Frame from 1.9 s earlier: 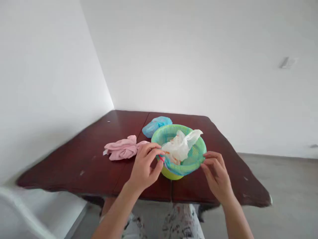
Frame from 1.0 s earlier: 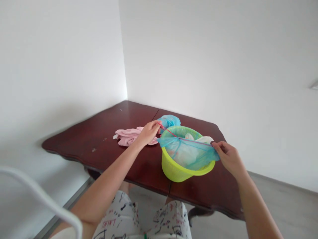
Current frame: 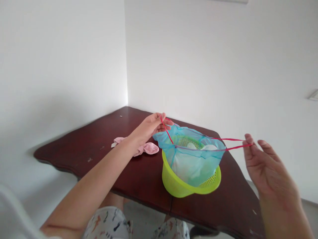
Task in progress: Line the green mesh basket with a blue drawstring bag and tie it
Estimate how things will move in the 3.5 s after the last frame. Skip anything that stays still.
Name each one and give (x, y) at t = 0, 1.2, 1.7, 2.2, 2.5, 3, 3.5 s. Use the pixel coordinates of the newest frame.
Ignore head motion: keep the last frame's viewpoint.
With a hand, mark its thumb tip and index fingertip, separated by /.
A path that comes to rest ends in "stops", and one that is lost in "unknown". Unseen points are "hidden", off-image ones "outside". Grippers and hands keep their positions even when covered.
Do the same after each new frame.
blue drawstring bag: (191, 157) (193, 168) (194, 167) (191, 159) (193, 172) (197, 174) (194, 162)
left hand: (167, 114)/(167, 119) (220, 130)/(197, 150) (203, 125)/(206, 140) (196, 118)/(197, 134) (207, 141)/(209, 139) (209, 154)/(213, 172) (184, 157)/(181, 148)
right hand: (250, 145)/(258, 144) (209, 141)/(206, 136) (228, 139)/(222, 150) (194, 171)/(192, 176) (209, 145)/(199, 139) (218, 136)/(208, 148) (209, 137)/(209, 153)

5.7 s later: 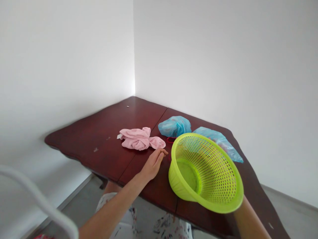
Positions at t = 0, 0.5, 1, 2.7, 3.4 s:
green mesh basket: (204, 172) (204, 172) (202, 172) (204, 181) (199, 171)
pink cloth: (139, 139) (139, 139) (143, 139) outside (188, 154)
left hand: (163, 152)/(167, 156) (149, 143)/(147, 137) (147, 144)/(139, 136) outside/(176, 187) (189, 194)/(172, 154)

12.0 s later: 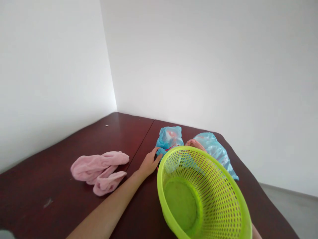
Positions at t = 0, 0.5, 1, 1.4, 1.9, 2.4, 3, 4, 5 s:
blue drawstring bag: (169, 139) (177, 134) (183, 135) (184, 135) (180, 135) (182, 136) (182, 137) (182, 137) (173, 133)
left hand: (163, 154)/(164, 151) (169, 141)/(170, 142) (184, 142)/(181, 132) (183, 140)/(181, 139) (172, 131)/(168, 135) (180, 141)/(181, 137) (166, 132)/(168, 128) (172, 137)/(171, 143) (159, 117)/(158, 115)

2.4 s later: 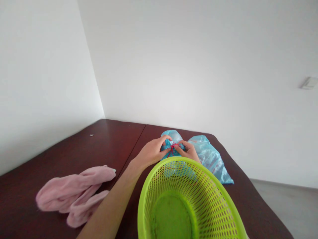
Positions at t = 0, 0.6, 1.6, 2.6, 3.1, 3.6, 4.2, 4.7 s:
blue drawstring bag: (172, 144) (173, 145) (172, 146) (162, 142) (161, 142) (157, 148) (155, 151) (163, 150)
left hand: (170, 150)/(171, 145) (155, 140)/(157, 136) (161, 146)/(161, 153) (146, 125)/(146, 123) (151, 130)/(144, 117) (149, 138)/(147, 137) (151, 139)/(157, 141) (174, 153)/(172, 149)
right hand: (173, 145)/(175, 149) (194, 136)/(190, 140) (222, 132)/(204, 138) (210, 132)/(213, 140) (201, 134)/(207, 139) unknown

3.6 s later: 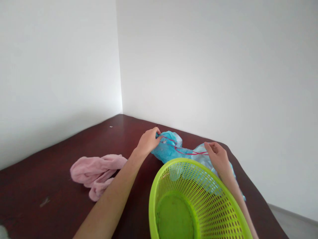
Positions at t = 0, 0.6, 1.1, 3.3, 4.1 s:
blue drawstring bag: (168, 147) (167, 149) (175, 150) (176, 147) (178, 150)
left hand: (162, 136)/(160, 135) (165, 138)/(170, 140) (185, 154)/(184, 150) (145, 119)/(144, 116) (164, 132)/(165, 131)

